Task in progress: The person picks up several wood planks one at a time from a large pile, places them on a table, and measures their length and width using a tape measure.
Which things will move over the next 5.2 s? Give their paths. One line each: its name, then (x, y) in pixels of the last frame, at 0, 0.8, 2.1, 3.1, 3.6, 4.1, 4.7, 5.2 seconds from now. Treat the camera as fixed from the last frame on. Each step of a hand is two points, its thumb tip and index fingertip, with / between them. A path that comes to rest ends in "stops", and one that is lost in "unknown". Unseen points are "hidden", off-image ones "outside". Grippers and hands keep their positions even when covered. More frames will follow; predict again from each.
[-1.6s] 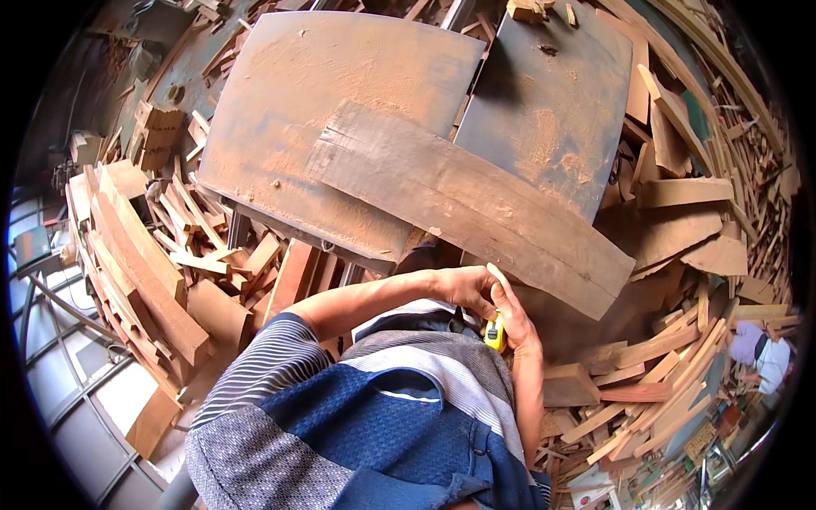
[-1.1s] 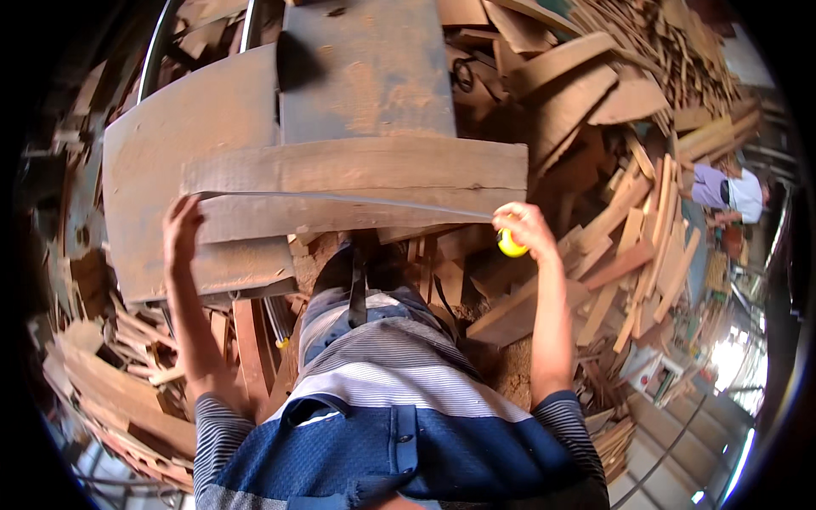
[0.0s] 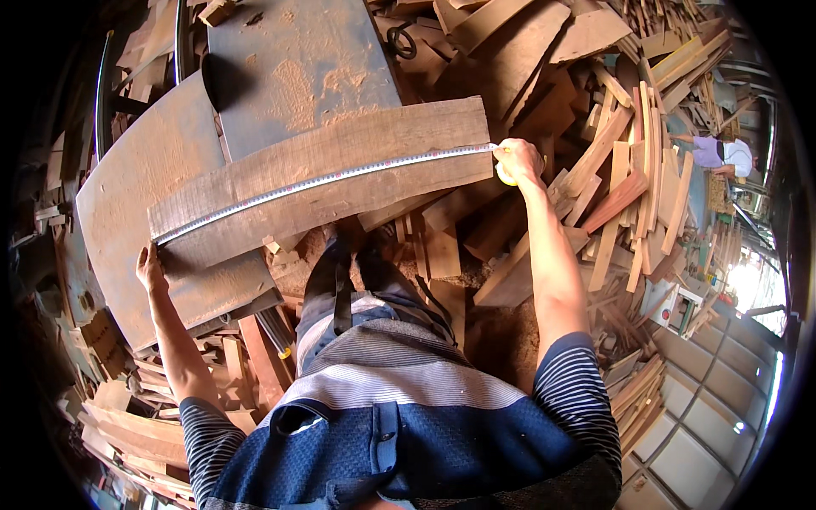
yellow tape measure: (509, 172) (507, 176) (499, 177) (494, 180) (505, 181) stops
left hand: (151, 241)/(152, 246) (155, 234)/(160, 234) (158, 241)/(158, 242) (158, 236)/(159, 238) (155, 237)/(157, 237) (154, 238)/(158, 239) (154, 239)/(157, 240) (203, 218)/(168, 228)

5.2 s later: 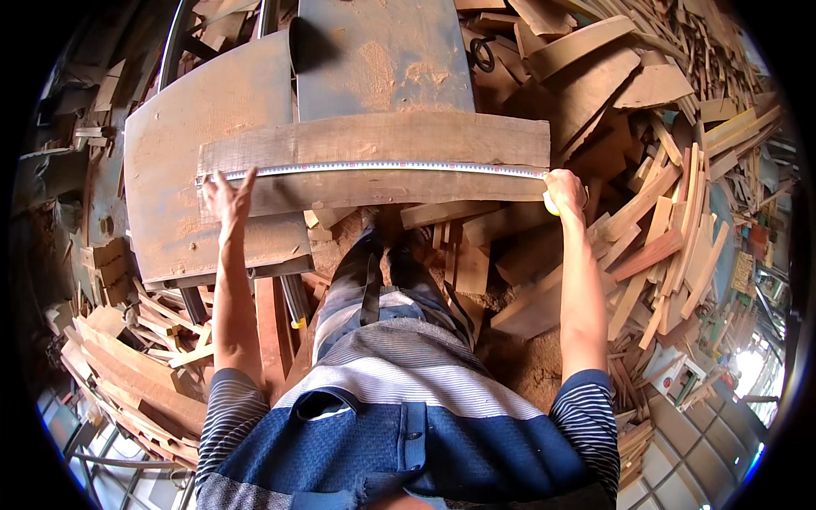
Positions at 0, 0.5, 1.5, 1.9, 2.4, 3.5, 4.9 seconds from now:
left hand: (251, 173)/(212, 174) (290, 181)/(238, 170) unknown

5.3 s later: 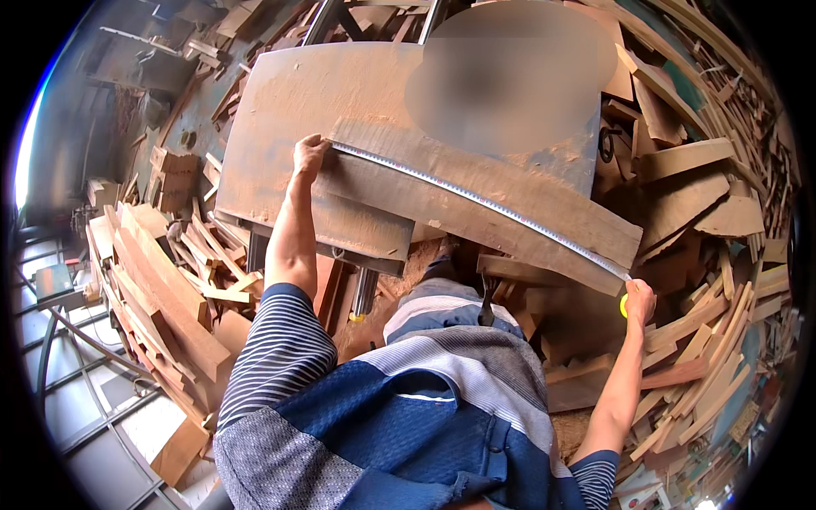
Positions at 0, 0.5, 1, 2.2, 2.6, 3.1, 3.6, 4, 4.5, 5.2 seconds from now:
yellow tape measure: (626, 306) (621, 305) (622, 311) (618, 307) (611, 310) (526, 310) (477, 281) (495, 308) (507, 351) (482, 385)
left hand: (328, 142)/(323, 148) (307, 166)/(304, 171) (305, 171)/(303, 173) (301, 171)/(295, 169) (307, 172)/(303, 169) (310, 168)/(309, 171) (300, 167)/(290, 162) (393, 212)/(395, 207) (505, 267)/(504, 260) (552, 267)/(552, 262)
right hand: (630, 281)/(632, 283) (623, 278)/(626, 278) (616, 290)/(618, 291) (619, 285)/(619, 289) (610, 284)/(614, 292) (524, 292)/(526, 293) (477, 291)/(477, 286) (491, 290)/(491, 288) (511, 340)/(506, 340) (501, 376)/(495, 372)

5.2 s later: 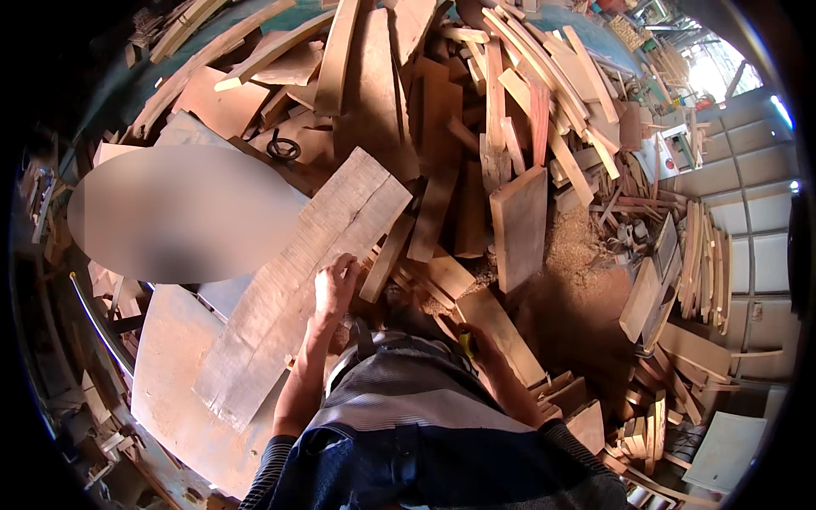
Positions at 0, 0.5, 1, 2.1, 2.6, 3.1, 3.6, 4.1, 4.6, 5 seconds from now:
yellow tape measure: (467, 343) (498, 298) (441, 237) (465, 253) (464, 259) (464, 264) (462, 267) (457, 265) (456, 278) (493, 349)
long gray-brown cracked plank: (300, 280) (300, 280) (298, 289) (315, 318) (314, 318) (318, 317) (317, 317) (318, 312) (313, 314) (326, 329)
left hand: (355, 263)/(353, 259) (354, 197)/(340, 183) (352, 200)/(341, 190) (283, 365)/(286, 365) (290, 365)/(290, 368) (292, 366)/(290, 368) (289, 370)/(287, 374) (287, 370)/(287, 369) (279, 369)/(280, 370) (339, 353)/(339, 348)
right hand: (464, 322)/(459, 326) (500, 275)/(498, 277) (433, 207)/(428, 211) (444, 221)/(449, 232) (446, 227)/(451, 236) (447, 232)/(452, 240) (444, 236)/(450, 243) (440, 231)/(442, 237) (445, 242)/(446, 249) (493, 319)/(485, 323)

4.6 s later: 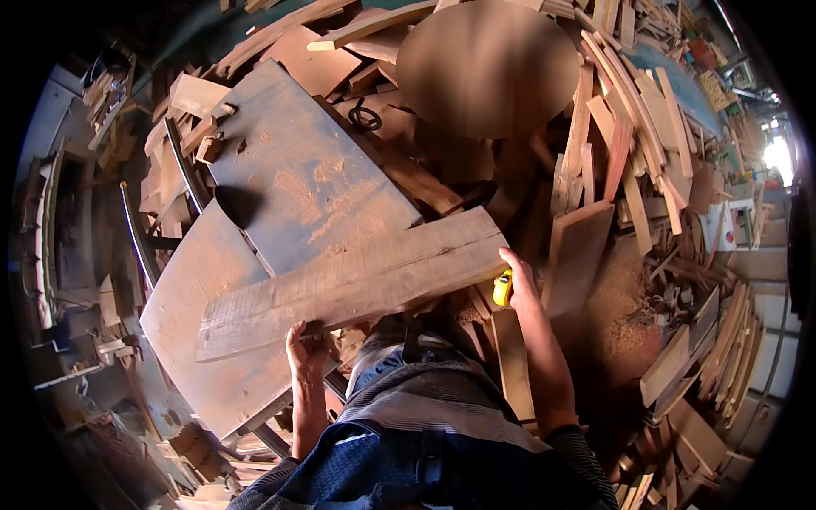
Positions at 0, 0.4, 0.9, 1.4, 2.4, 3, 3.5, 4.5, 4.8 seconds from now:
yellow tape measure: (502, 288) (514, 371) (509, 420) (475, 281) (491, 275) (506, 234) (495, 196) (512, 184) (523, 145)
long gray-brown cracked plank: (353, 283) (360, 301) (436, 267) (431, 124) (377, 78) stops
left hand: (302, 323)/(303, 324) (367, 325)/(369, 320) (466, 284)/(465, 283) (422, 73)/(421, 72) (401, 171)/(401, 173) (396, 173)/(395, 170) (384, 176)/(384, 169) stops
right hand: (502, 249)/(501, 257) (524, 341)/(515, 342) (533, 402)/(521, 411) (499, 252)/(477, 249) (495, 246)/(488, 249) (507, 211)/(503, 214) (501, 182)/(496, 183) (517, 165)/(515, 165) (522, 125)/(528, 124)

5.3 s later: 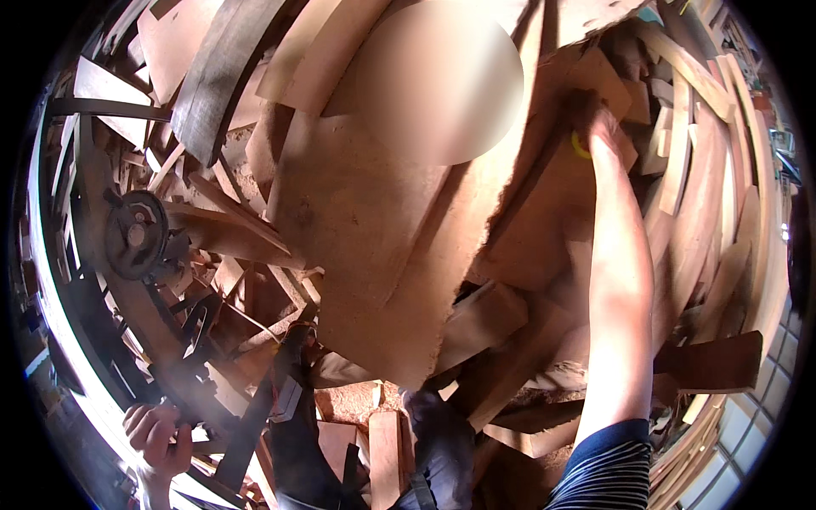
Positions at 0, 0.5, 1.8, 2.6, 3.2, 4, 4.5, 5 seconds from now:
yellow tape measure: (581, 143) (622, 186) (428, 500) outside outside outside outside outside
short wide tan plank: (555, 185) (561, 215) (503, 314) outside (193, 457) (180, 471) stops
left hand: (179, 425)/(173, 422) (178, 413)/(172, 406) (519, 372)/(494, 313) outside (177, 499)/(158, 484) (165, 497)/(167, 492) (153, 456)/(155, 449) (145, 450)/(150, 437)
right hand: (576, 93)/(593, 95) (610, 135)/(633, 127) (435, 474)/(442, 461) outside outside outside (250, 476)/(266, 464) outside

